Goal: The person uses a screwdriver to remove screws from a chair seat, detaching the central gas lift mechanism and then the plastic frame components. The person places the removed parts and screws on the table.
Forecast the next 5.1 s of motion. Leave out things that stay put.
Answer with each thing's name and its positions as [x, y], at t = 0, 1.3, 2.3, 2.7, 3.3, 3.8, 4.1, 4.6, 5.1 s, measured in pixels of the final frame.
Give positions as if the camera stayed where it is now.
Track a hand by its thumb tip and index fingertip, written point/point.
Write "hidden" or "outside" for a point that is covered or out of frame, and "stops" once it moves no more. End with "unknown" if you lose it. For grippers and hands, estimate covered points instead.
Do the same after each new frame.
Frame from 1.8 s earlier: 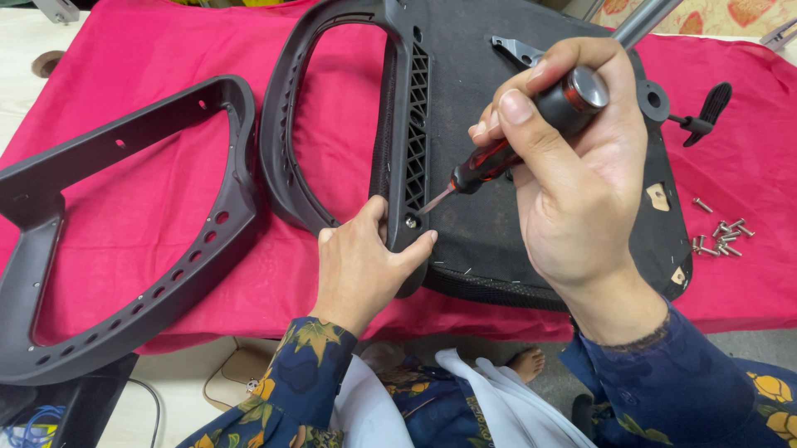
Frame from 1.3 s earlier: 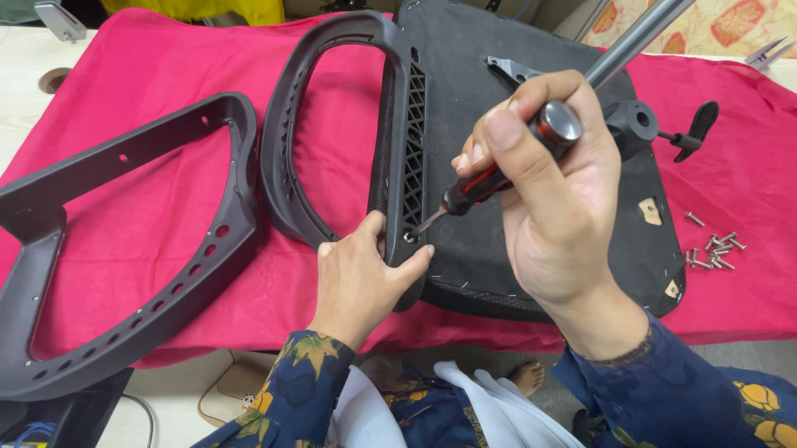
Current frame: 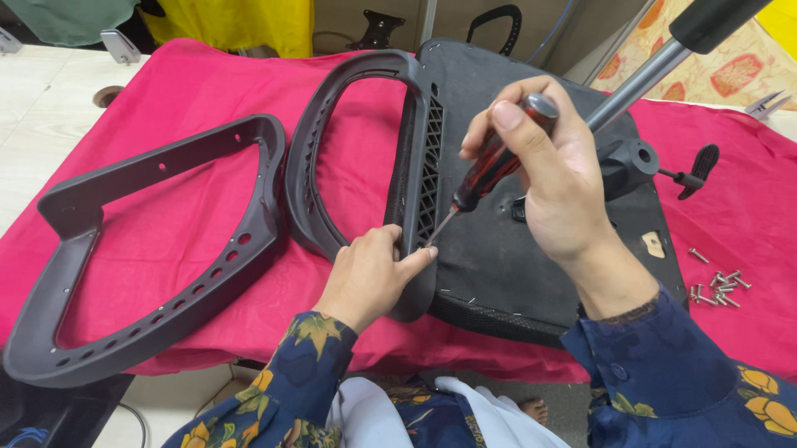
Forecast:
red and black screwdriver: [479, 180] [483, 198] [503, 190] [514, 193] [698, 171] [688, 171] [695, 172] [789, 186] outside
gas lift mechanism: [598, 156] [598, 156] [598, 156] [598, 156] [603, 168] [607, 162] [631, 162] [692, 189] [743, 200]
black plastic armrest frame: [367, 172] [362, 174] [353, 162] [351, 167] [347, 175] [322, 147] stops
left hand: [433, 251]/[394, 263] [417, 235]/[390, 246] [400, 138]/[395, 132] [407, 143]/[402, 139] [406, 147]/[377, 117] [634, 123]/[607, 83] [702, 87]/[686, 75] [786, 104]/[769, 96] outside
right hand: [510, 111]/[499, 121] [482, 221]/[477, 202] [502, 205]/[489, 198] [501, 205]/[504, 207] [620, 173]/[672, 173] [614, 180]/[659, 171] [623, 183]/[668, 171] [714, 201]/[762, 189] [781, 212]/outside

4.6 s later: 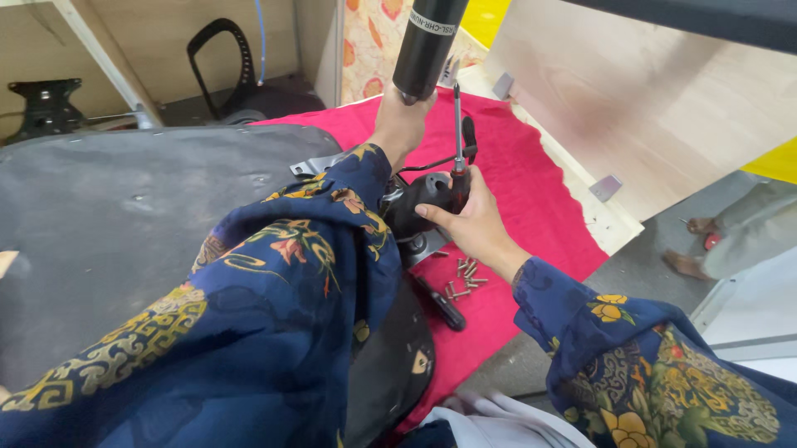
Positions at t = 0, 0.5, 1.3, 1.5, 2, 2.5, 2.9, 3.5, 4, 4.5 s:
red and black screwdriver: [460, 174] [507, 159] [532, 171] [467, 197] [439, 257] [427, 201] [419, 222] [155, 374] [124, 368] [211, 346]
gas lift mechanism: [408, 193] [458, 173] [462, 156] [462, 172] stops
black chair seat: [149, 236] [149, 236] [149, 236] [149, 236] [243, 279] [197, 304] [164, 357] outside stops
left hand: [435, 94]/[424, 88] [476, 92]/[463, 79] [444, 167]/[434, 157] [392, 203]/[385, 192] outside outside outside outside/[97, 436] [41, 444]/[100, 434] [18, 436]/[89, 430]
right hand: [418, 209]/[446, 182] [473, 187]/[494, 159] [517, 168]/[521, 165] [452, 198]/[451, 198] [382, 237]/[405, 251] [375, 190]/[387, 197] [371, 205]/[376, 196] outside/[113, 332] [43, 424]/[109, 307] [93, 335]/[115, 310]

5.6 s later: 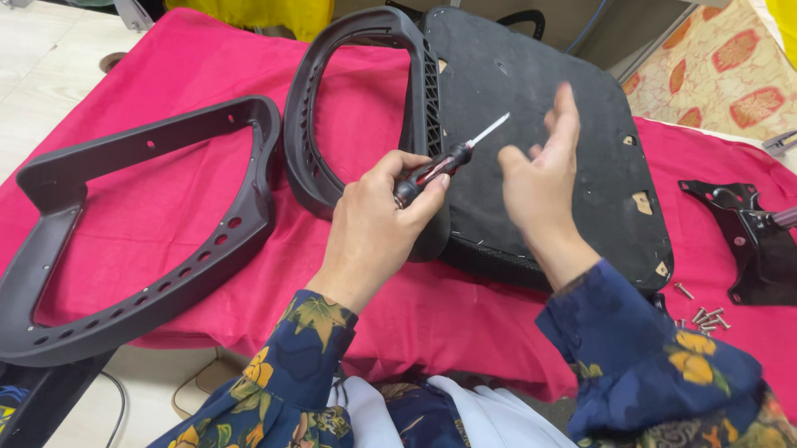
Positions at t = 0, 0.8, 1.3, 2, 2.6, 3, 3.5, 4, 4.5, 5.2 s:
red and black screwdriver: [446, 164] [492, 130] [484, 140] [500, 124] [498, 154] [493, 146] [531, 179] [531, 177] [481, 222] [536, 247]
black chair seat: [523, 143] [523, 143] [523, 143] [523, 143] [523, 143] [523, 143] [523, 143] [523, 143] [523, 143] [524, 161]
black plastic armrest frame: [367, 122] [359, 121] [357, 119] [360, 123] [366, 115] [356, 123] [359, 124] [359, 124] [357, 128] [384, 123]
left hand: [439, 184]/[421, 172] [439, 203]/[407, 208] [440, 206]/[408, 188] [436, 205]/[402, 198] [439, 203]/[405, 201] [430, 200]/[412, 198] [428, 182]/[410, 194] [411, 168]/[408, 179] [419, 171]/[370, 190] [438, 122]/[416, 160]
right hand: [501, 141]/[550, 79] [532, 20]/[538, 80] [512, 40]/[523, 93] [532, 52]/[506, 102] [514, 179]/[478, 159] [523, 159]/[487, 127] [504, 205]/[505, 198] [501, 206]/[504, 202] [447, 249]/[473, 242] [506, 224]/[500, 241]

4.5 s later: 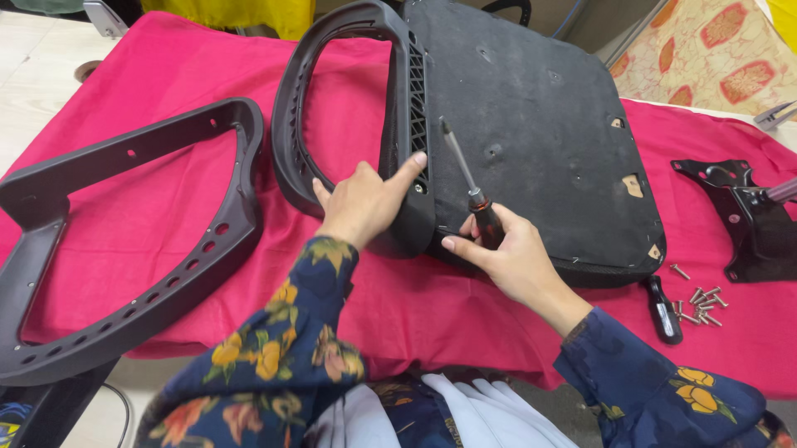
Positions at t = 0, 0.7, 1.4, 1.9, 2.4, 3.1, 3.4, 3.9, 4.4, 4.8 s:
red and black screwdriver: [481, 212] [532, 235] [502, 125] [505, 128] [493, 125] [492, 121] [489, 126] [490, 124] [477, 120] [481, 124]
black chair seat: [529, 143] [528, 140] [530, 122] [537, 126] [534, 119] [533, 118] [535, 117] [536, 118] [537, 110] [539, 118]
black plastic armrest frame: [352, 122] [379, 115] [378, 109] stops
silver screw: [418, 188] [418, 188] [450, 158] [449, 159] [448, 165] [449, 166] hidden hidden hidden hidden
left hand: [416, 163]/[368, 185] [434, 112]/[413, 152] [437, 125]/[418, 157] [434, 127]/[415, 160] [435, 129]/[416, 162] [435, 130]/[416, 165] [437, 131]/[419, 167] [438, 134]/[420, 167] [438, 133]/[420, 165] [465, 149]/[421, 175]
right hand: [447, 240]/[473, 232] [506, 213]/[500, 230] [456, 162]/[488, 171] [462, 166]/[487, 168] [452, 165]/[475, 166] [459, 166]/[472, 159] [450, 168]/[482, 171] [456, 173]/[481, 170] stops

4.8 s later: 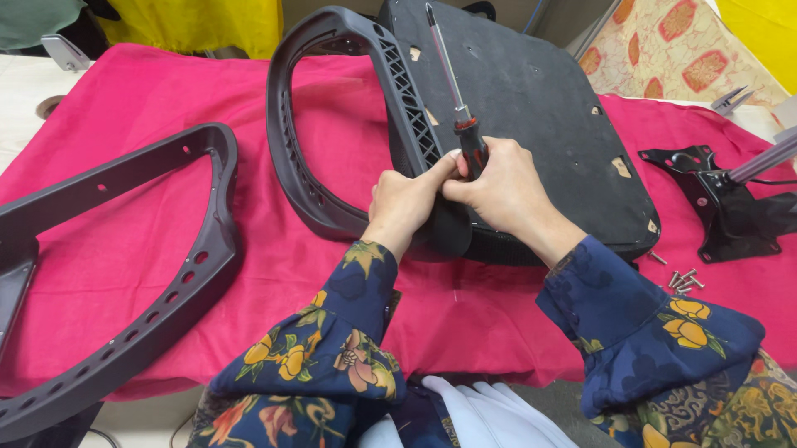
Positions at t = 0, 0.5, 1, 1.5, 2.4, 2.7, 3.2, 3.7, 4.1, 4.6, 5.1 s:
red and black screwdriver: [468, 137] [522, 135] [619, 178] [651, 265] [654, 298] stops
black-handled screwdriver: [635, 278] [635, 278] [635, 278] [635, 278] [682, 223] [638, 172] [603, 137] [563, 115] [537, 94] [529, 86] [521, 94]
black chair seat: [523, 127] [518, 120] [517, 137] [517, 138] [517, 143] [513, 135] [504, 141] [508, 139] [510, 134] [508, 141] [504, 142]
left hand: [450, 160]/[408, 188] [443, 145]/[434, 161] [441, 160]/[434, 173] [426, 154]/[427, 158] [424, 154]/[420, 161] [425, 152]/[421, 159] [427, 151]/[422, 160] [431, 152]/[420, 164] [434, 152]/[419, 164] [436, 157]/[428, 171] [439, 156]/[418, 171]
right hand: [445, 183]/[466, 179] [473, 157]/[489, 165] [605, 195]/[603, 194] [634, 281]/[657, 262] [669, 223]/[683, 202] [618, 158]/[638, 123] [564, 64]/[604, 29] [532, 53]/[566, 44] [501, 52]/[528, 16] [496, 41]/outside [510, 46]/outside

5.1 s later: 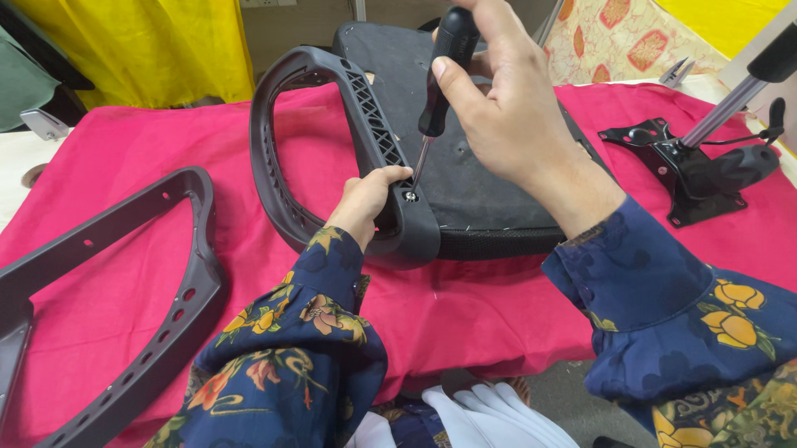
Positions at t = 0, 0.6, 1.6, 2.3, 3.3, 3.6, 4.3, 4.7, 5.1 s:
black-handled screwdriver: [436, 109] [514, 147] [455, 157] [460, 164] [454, 165] [456, 166] [457, 168] [458, 173] [459, 176]
black chair seat: [467, 147] [464, 144] [474, 120] [468, 112] [471, 112] [469, 112] [469, 116] [472, 120] [474, 120]
black plastic armrest frame: [336, 152] [336, 154] [349, 144] stops
silver screw: [410, 195] [408, 194] hidden [423, 179] [424, 183] [424, 184] [424, 186] [422, 179] hidden
left hand: [406, 170]/[391, 186] [403, 169]/[384, 186] [412, 152]/[409, 167] [409, 153]/[408, 168] [410, 156]/[408, 174] [409, 158]/[405, 174] [410, 159]/[406, 175] stops
right hand: [441, 61]/[443, 2] [448, 130]/[466, 135] [417, 175]/[439, 171] [423, 178]/[416, 171] [432, 184]/[426, 182] [420, 183]/[440, 178] [426, 188]/[425, 177] [423, 184]/[431, 177] [423, 186]/[440, 181]

